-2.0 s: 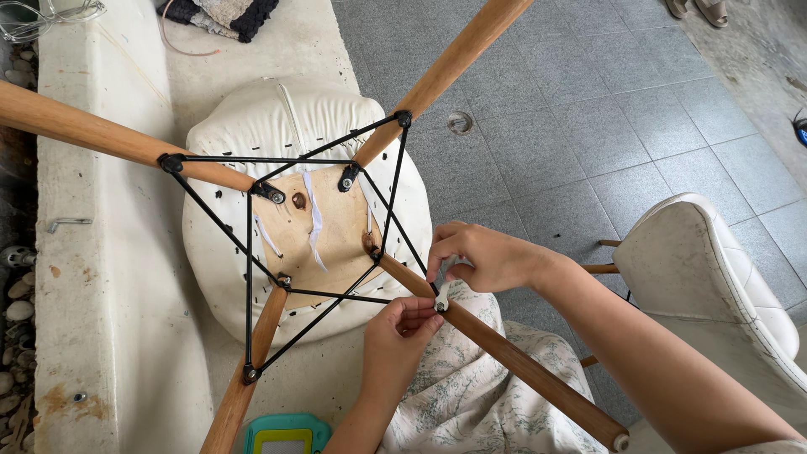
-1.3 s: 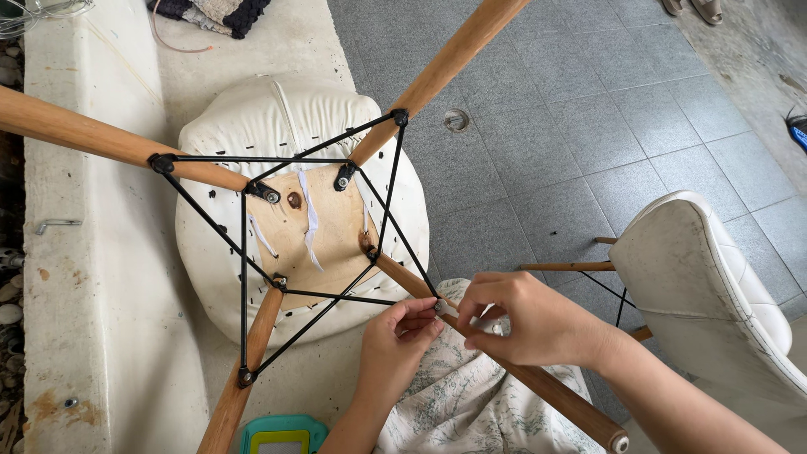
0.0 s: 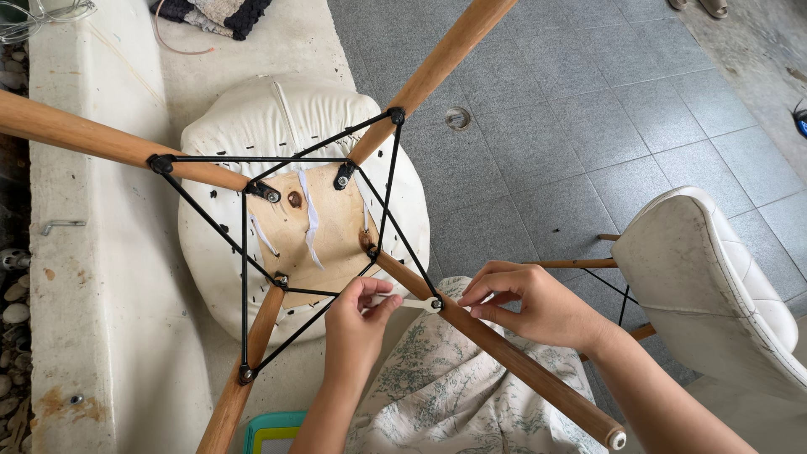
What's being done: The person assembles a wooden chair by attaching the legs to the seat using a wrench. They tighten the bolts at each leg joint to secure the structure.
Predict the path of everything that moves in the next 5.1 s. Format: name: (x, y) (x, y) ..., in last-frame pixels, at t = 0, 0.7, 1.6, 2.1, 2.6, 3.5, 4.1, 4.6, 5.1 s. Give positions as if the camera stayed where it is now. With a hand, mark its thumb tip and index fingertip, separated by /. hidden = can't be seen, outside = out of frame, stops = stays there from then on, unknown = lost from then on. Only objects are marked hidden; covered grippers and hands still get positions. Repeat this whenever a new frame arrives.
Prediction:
small silver wrench: (406, 301) (377, 292) (419, 358) (418, 359) (417, 358) (425, 362) (420, 358) hidden hidden
left hand: (400, 299)/(390, 293) (358, 254)/(368, 245) (420, 304)/(436, 311) (423, 307)/(438, 314) (421, 306)/(439, 314) (421, 299)/(441, 322) (424, 302)/(442, 320) (437, 307)/(434, 289) (437, 306)/(433, 294)
right hand: (473, 313)/(460, 304) (440, 305)/(426, 301) (445, 306)/(437, 304) (435, 306)/(444, 303) (448, 302)/(443, 305) (442, 304)/(439, 307) (437, 301)/(443, 297) (461, 308)/(443, 306) (447, 313)/(447, 294)

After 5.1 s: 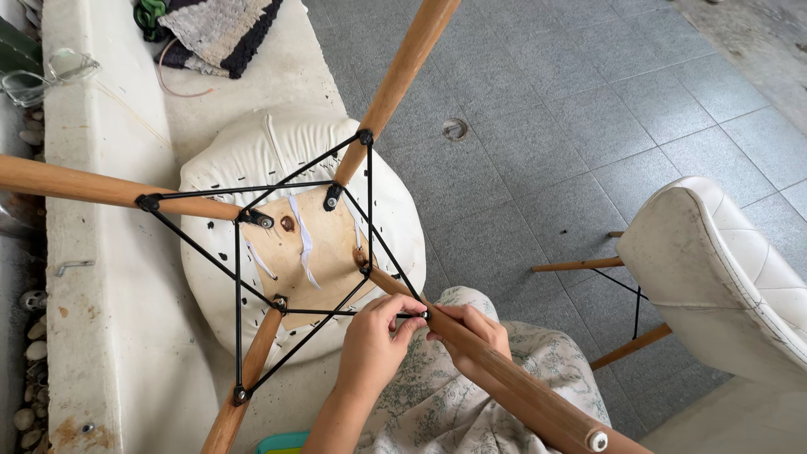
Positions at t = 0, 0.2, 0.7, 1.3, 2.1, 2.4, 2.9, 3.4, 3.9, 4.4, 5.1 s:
small silver wrench: hidden hidden hidden hidden (380, 313) (397, 306) (426, 280) (456, 290) (445, 284) (436, 291) (449, 294)
left hand: (424, 320)/(420, 308) (425, 317)/(422, 303) (421, 307)/(421, 295) (433, 314)/(423, 308) (384, 283)/(400, 270) (377, 277)/(385, 266) (410, 275)/(413, 260) (436, 317)/(446, 319) stops
right hand: (437, 326)/(436, 308) (443, 320)/(442, 302) (474, 293)/(456, 294) (462, 334)/(450, 298) (464, 332)/(454, 300) (448, 315)/(442, 297) (441, 292)/(440, 303) (467, 290)/(447, 289) (437, 284)/(440, 290) (438, 295)/(442, 293) (441, 298)/(447, 300)

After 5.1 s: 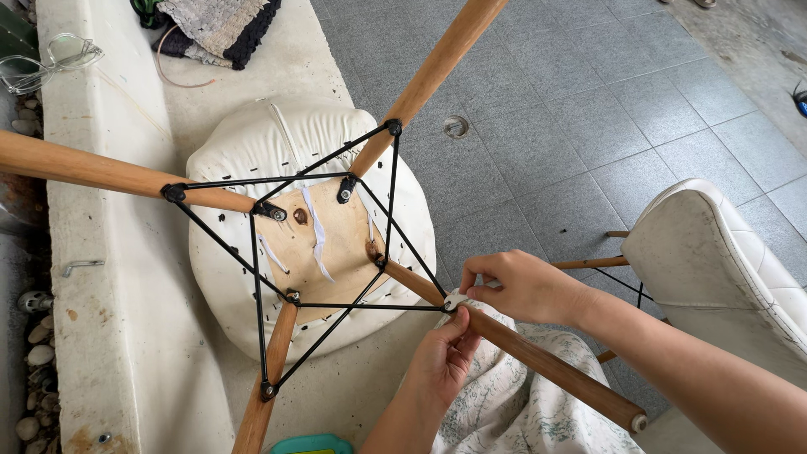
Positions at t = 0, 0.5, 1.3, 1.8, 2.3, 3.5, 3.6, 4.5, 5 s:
small silver wrench: (474, 291) (473, 292) (473, 306) (487, 265) (474, 289) (462, 308) (462, 309) (466, 304) (467, 298)
right hand: (467, 296)/(472, 298) (471, 295)/(472, 296) (474, 313)/(471, 303) (485, 273)/(488, 265) (473, 291)/(457, 291) (467, 302)/(463, 306) (471, 303)/(465, 309) (471, 316)/(463, 303) (476, 298)/(462, 298)

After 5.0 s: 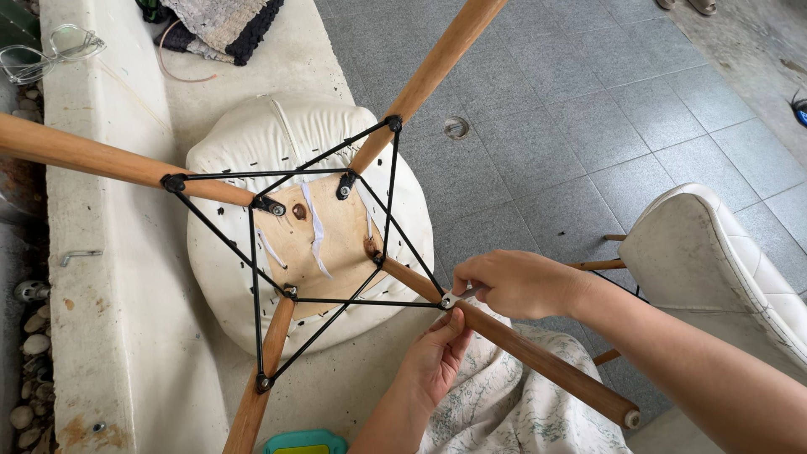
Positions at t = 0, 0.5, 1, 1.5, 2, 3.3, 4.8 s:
small silver wrench: (467, 294) (466, 302) (458, 314) (468, 305) (466, 305) (460, 289) (452, 304)
right hand: (476, 294)/(461, 294) (471, 307)/(466, 302) (467, 323)/(460, 308) (467, 314)/(462, 307) (469, 305)/(460, 300) (469, 291)/(455, 295) (465, 313)/(461, 315)

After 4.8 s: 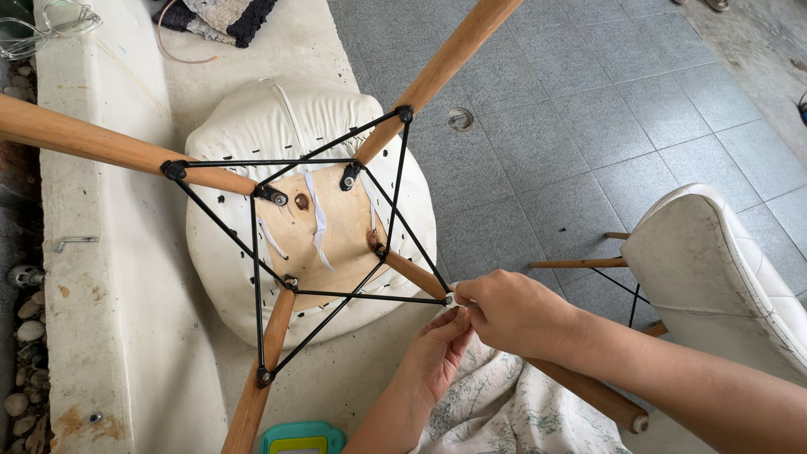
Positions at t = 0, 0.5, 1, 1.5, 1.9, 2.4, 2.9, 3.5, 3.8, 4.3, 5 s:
small silver wrench: (459, 300) (464, 279) (461, 278) (461, 283) (463, 295) (473, 311) (472, 304) (472, 318) (451, 330) (446, 306) (470, 318)
left hand: (460, 313)/(464, 311) (460, 311)/(465, 309) (461, 310)/(465, 309) (461, 309)/(465, 308) (459, 311)/(462, 308) (460, 312)/(464, 311) (459, 310)/(462, 310) (455, 315)/(459, 314) (456, 321)/(459, 312) (425, 314)/(433, 310) (445, 291)/(443, 286)
right hand: (472, 311)/(467, 312) (482, 281)/(463, 285) (478, 285)/(460, 287) (476, 287)/(460, 290) (475, 296)/(466, 296) (485, 322)/(452, 293) (472, 310)/(452, 297) (496, 356)/(488, 349) (458, 388)/(441, 370) (461, 391)/(468, 379) (457, 304)/(449, 311)

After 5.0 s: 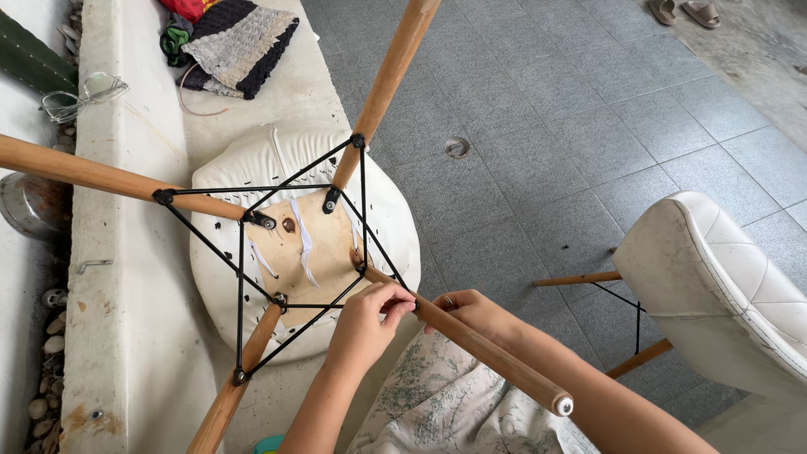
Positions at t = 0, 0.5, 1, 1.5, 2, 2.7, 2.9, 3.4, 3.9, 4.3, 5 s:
small silver wrench: (443, 331) (460, 338) (464, 320) (464, 305) hidden hidden hidden hidden hidden hidden hidden
white padded chair with wooden legs and exposed plywood base: (308, 253) (308, 253) (308, 253) (308, 253) (308, 253) (256, 274) (237, 365) (247, 380) (238, 325) (249, 316) (284, 308)
left hand: (412, 304)/(411, 301) (405, 307)/(412, 300) (407, 306)/(413, 300) (411, 313)/(412, 303) (410, 317)/(418, 306) (435, 405)/(371, 346) unknown
right hand: (433, 319)/(427, 326) (435, 314)/(425, 323) (436, 299)/(431, 319) (436, 309)/(431, 323) (440, 367)/(438, 298) (419, 392)/(474, 401) unknown

